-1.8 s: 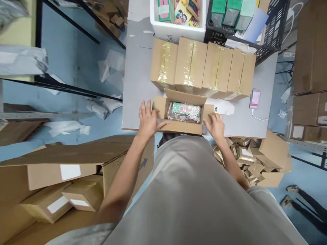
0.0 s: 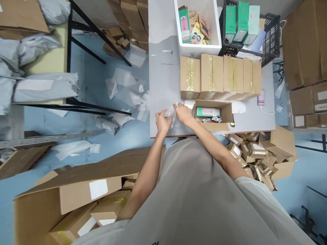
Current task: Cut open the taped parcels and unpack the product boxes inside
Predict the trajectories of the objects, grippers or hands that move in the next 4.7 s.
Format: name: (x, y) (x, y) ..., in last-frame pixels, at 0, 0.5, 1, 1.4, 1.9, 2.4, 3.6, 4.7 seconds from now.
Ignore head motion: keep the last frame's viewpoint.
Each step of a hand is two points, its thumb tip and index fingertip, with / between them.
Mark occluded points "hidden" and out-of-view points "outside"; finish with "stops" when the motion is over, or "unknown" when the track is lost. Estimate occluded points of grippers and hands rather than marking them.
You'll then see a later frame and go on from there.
clear bubble wrap: (170, 114) (187, 112) stops
green and pink product box: (208, 112) (208, 112) (205, 112) (204, 113) (208, 106) (217, 105) (208, 102) (210, 106)
left hand: (170, 117)/(167, 110) (191, 110)/(193, 104) (205, 112)/(205, 109) (203, 112)/(205, 110) (203, 110)/(211, 99) (203, 108)/(197, 97) (209, 120)/(197, 105) (209, 121)/(203, 114)
right hand: (179, 111)/(174, 106) (215, 114)/(214, 112) (212, 110)/(210, 109) (212, 111)/(208, 110) (215, 112)/(214, 103) (223, 109)/(215, 109) (210, 106)/(225, 91) (215, 107)/(221, 94)

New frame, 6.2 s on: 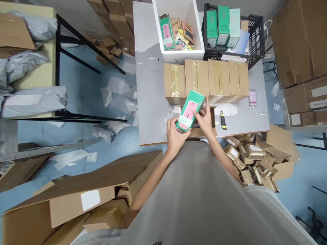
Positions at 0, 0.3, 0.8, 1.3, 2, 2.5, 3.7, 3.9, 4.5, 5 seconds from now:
green and pink product box: (190, 111) (192, 113) (185, 124) (189, 122) (196, 109) (190, 105) (189, 109) (186, 105) (192, 109) (189, 105)
left hand: (188, 129)/(181, 118) (188, 131)/(180, 118) (177, 105)/(186, 108) (181, 114)/(183, 113) (181, 120)/(190, 122) (191, 125)/(181, 118) (176, 120)/(181, 120) (180, 122)/(177, 117) (182, 123)/(182, 119) (190, 125)/(179, 114)
right hand: (193, 111)/(205, 95) (198, 110)/(207, 96) (183, 141)/(180, 133) (188, 132)/(186, 124) (206, 99)/(203, 92) (198, 103)/(206, 88) (195, 102)/(201, 87) (198, 100)/(203, 88) (197, 104)/(202, 92) (194, 103)/(203, 90)

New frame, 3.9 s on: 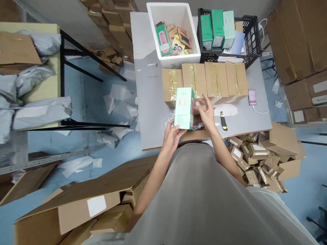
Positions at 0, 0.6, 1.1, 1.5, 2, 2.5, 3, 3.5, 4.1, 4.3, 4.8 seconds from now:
green and pink product box: (184, 108) (191, 112) (188, 109) (192, 111) (187, 112) (180, 125) (192, 111) (202, 99) (191, 109) (201, 103) (235, 74)
left hand: (179, 125)/(176, 121) (181, 126)/(181, 122) (189, 128)/(178, 118) (184, 127)/(183, 123) (186, 131)/(177, 120) unknown
right hand: (196, 103)/(200, 91) (195, 106)/(200, 95) (191, 106)/(201, 93) (196, 106)/(199, 95) (195, 105)/(199, 97) (178, 146)/(179, 139) (193, 123)/(200, 113) (214, 93)/(214, 98) (199, 99)/(206, 96) (200, 111)/(205, 103) (240, 86)/(235, 80)

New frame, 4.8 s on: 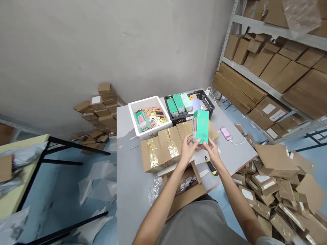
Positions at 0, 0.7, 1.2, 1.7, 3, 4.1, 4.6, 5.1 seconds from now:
open cardboard box: (185, 185) (185, 185) (185, 185) (185, 185) (187, 184) (199, 193) (258, 195) hidden
clear bubble wrap: (155, 191) (155, 191) (155, 191) (166, 189) (188, 179) (199, 186) stops
green and pink product box: (201, 127) (194, 97) stops
left hand: (199, 139)/(193, 134) (179, 133)/(177, 130) (152, 202)/(148, 194) (167, 191)/(167, 187) (193, 179)/(194, 175) (177, 188)/(182, 187) (238, 189)/(235, 183) (282, 139)/(279, 138)
right hand: (203, 141)/(200, 134) (199, 117)/(198, 119) (199, 160)/(199, 159) (180, 187)/(182, 182) (196, 172)/(193, 167) (220, 187)/(218, 185) (276, 190)/(270, 186) unknown

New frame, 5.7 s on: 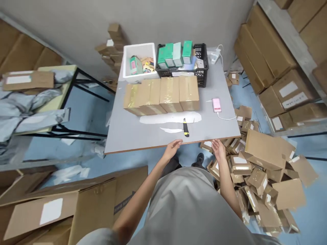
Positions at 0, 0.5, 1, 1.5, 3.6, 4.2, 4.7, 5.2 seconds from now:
taped cardboard parcel: (133, 98) (133, 98) (134, 99) (131, 99) (150, 137) (144, 136) stops
left hand: (183, 142)/(183, 141) (136, 128)/(139, 126) (137, 104)/(133, 98) (132, 104)/(121, 102) (134, 150)/(137, 140) (127, 139)/(132, 141) (129, 147)/(133, 144) (136, 146)/(135, 139)
right hand: (218, 140)/(215, 140) (165, 125)/(168, 125) (134, 122)/(141, 122) (128, 120)/(135, 122) (154, 145)/(160, 137) (146, 135)/(153, 135) (156, 141)/(163, 139) (151, 145)/(158, 139)

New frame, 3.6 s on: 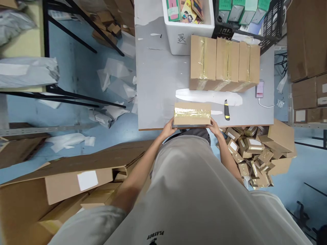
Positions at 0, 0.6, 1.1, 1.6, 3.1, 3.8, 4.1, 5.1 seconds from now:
left hand: (179, 126)/(176, 116) (174, 114)/(174, 116) (177, 124)/(173, 119) (182, 122)/(175, 114) (174, 125)/(173, 112) (167, 115)/(171, 115) (171, 125)/(171, 120) (170, 122)/(167, 113)
right hand: (204, 124)/(204, 116) (201, 114)/(199, 113) (205, 121)/(205, 118) (201, 124)/(201, 117) (199, 124)/(200, 117) (203, 113)/(200, 113) (201, 122)/(200, 119) (201, 120)/(202, 114)

